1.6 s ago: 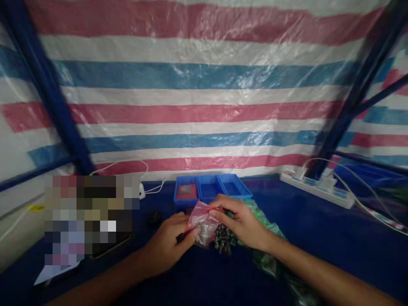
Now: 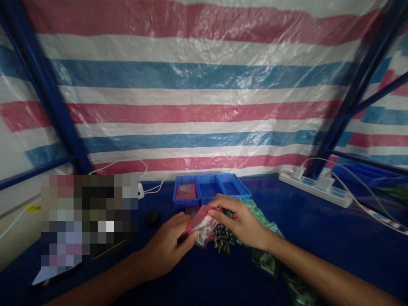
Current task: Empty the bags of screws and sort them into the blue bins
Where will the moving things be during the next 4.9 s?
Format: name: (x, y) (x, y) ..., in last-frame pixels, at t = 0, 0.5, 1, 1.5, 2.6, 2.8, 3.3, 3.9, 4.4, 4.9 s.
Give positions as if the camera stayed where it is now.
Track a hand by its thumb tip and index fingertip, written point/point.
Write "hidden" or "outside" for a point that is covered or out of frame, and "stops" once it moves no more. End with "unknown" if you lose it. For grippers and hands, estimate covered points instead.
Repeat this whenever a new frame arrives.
pink plastic bag of screws: (203, 226) (204, 226) (204, 227) (204, 227) (205, 215) (205, 219) (201, 216) (203, 210) (203, 208) (205, 203)
left hand: (198, 231)/(198, 239) (200, 232)/(194, 245) (201, 232)/(195, 247) (198, 228)/(198, 242) (191, 216)/(191, 225) (194, 220)/(192, 226) (190, 217)/(187, 225) (193, 221)/(189, 226) (192, 219)/(192, 221) (192, 220)/(193, 219)
right hand: (210, 211)/(206, 216) (210, 211)/(207, 216) (210, 210)/(207, 216) (209, 211)/(207, 216) (213, 201)/(209, 202) (211, 204)/(208, 208) (208, 211)/(206, 204) (211, 205)/(213, 207) (212, 202)/(213, 206) (215, 198)/(217, 199)

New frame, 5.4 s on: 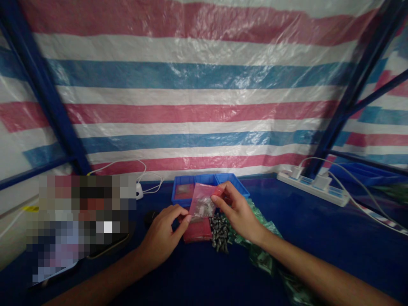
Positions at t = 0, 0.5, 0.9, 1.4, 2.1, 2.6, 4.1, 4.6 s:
pink plastic bag of screws: (204, 201) (211, 189) (210, 188) (206, 186) (185, 184) (182, 188) (179, 191) (178, 193)
left hand: (189, 217)/(189, 222) (192, 224)/(193, 228) (194, 227)/(195, 230) (194, 228)/(195, 232) (195, 230)/(196, 234) (195, 230)/(196, 234) (196, 233)/(196, 234) (196, 235)/(197, 234)
right hand: (214, 197)/(216, 199) (222, 186)/(224, 189) (220, 188)/(224, 191) (214, 183)/(219, 185) (191, 179)/(193, 179) (188, 185)/(188, 183) (184, 194)/(184, 193) (183, 196)/(180, 197)

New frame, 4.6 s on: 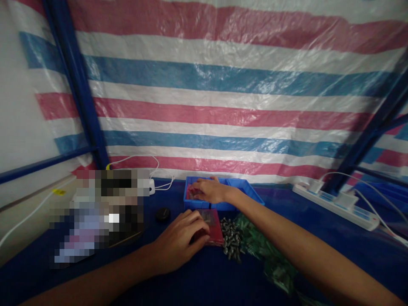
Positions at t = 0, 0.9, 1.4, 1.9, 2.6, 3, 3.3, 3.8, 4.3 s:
pink plastic bag of screws: (214, 226) (212, 228) (209, 229) (211, 228) (209, 221) (209, 219) stops
left hand: (208, 238)/(209, 237) (210, 245)/(214, 224) (210, 241)/(213, 221) (208, 232)/(211, 230) (205, 226)/(209, 221) (206, 226)/(209, 221) (206, 224)/(207, 224) (206, 221)/(206, 224) (206, 221)/(209, 222)
right hand: (195, 197)/(191, 197) (220, 220)/(216, 222) (217, 246)/(211, 221) (216, 245)/(212, 223) (220, 223)/(215, 227) (223, 217)/(219, 223) (223, 216)/(221, 220) (218, 222)/(217, 221) (218, 223)/(215, 220)

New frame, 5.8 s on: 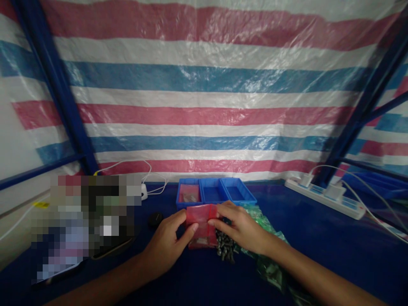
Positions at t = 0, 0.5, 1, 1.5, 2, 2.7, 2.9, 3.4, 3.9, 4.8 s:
left hand: (197, 223)/(200, 222) (197, 223)/(202, 221) (196, 220)/(204, 216) (197, 221)/(202, 228) (198, 220)/(207, 219) (195, 217)/(198, 225) (192, 216)/(197, 218) (192, 222)/(196, 211) (191, 222)/(195, 211) (192, 224)/(199, 214)
right hand: (210, 221)/(207, 221) (210, 220)/(212, 224) (214, 214)/(213, 202) (216, 210)/(218, 208) (213, 211)/(209, 213) (216, 213)/(206, 213) (216, 214)/(208, 210) (215, 213)/(209, 207) (214, 213)/(211, 210) (216, 208)/(215, 215)

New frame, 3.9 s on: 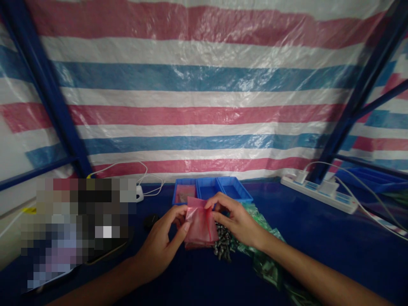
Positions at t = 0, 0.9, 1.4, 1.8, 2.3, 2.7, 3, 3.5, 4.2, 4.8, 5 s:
pink plastic bag of screws: (201, 221) (202, 222) (196, 218) (194, 213) (196, 217) (197, 218) (197, 216) (196, 212) (196, 214) (198, 217) (198, 218)
left hand: (187, 223)/(191, 211) (187, 225)/(195, 215) (185, 223)/(192, 212) (186, 216)/(194, 212) (189, 218)/(198, 212) (187, 216)/(186, 227) (185, 214)/(185, 222) (185, 213)/(187, 213) (182, 213)/(182, 197) (184, 214)/(186, 201) (184, 215)/(187, 201)
right hand: (209, 214)/(206, 210) (211, 209)/(210, 215) (209, 213)/(210, 222) (207, 216)/(211, 228) (207, 218)/(213, 228) (206, 217)/(216, 226) (207, 215)/(214, 224) (209, 214)/(208, 220) (208, 213)/(206, 217) stops

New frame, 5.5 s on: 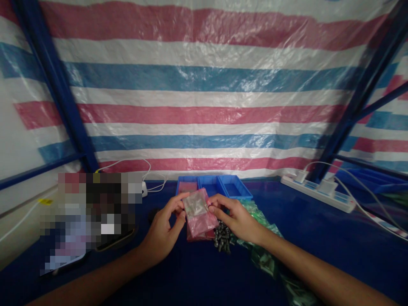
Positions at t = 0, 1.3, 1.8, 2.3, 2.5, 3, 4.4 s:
left hand: (186, 210)/(189, 195) (187, 213)/(190, 193) (190, 218)/(196, 203) (194, 220)/(199, 212) (194, 221)/(199, 216) (195, 220)/(197, 220) (194, 214)/(192, 223)
right hand: (210, 207)/(206, 209) (214, 202)/(207, 200) (214, 201)/(212, 202) (215, 200)/(212, 203) (214, 200)/(212, 203) (213, 200)/(212, 205) (208, 210)/(204, 207)

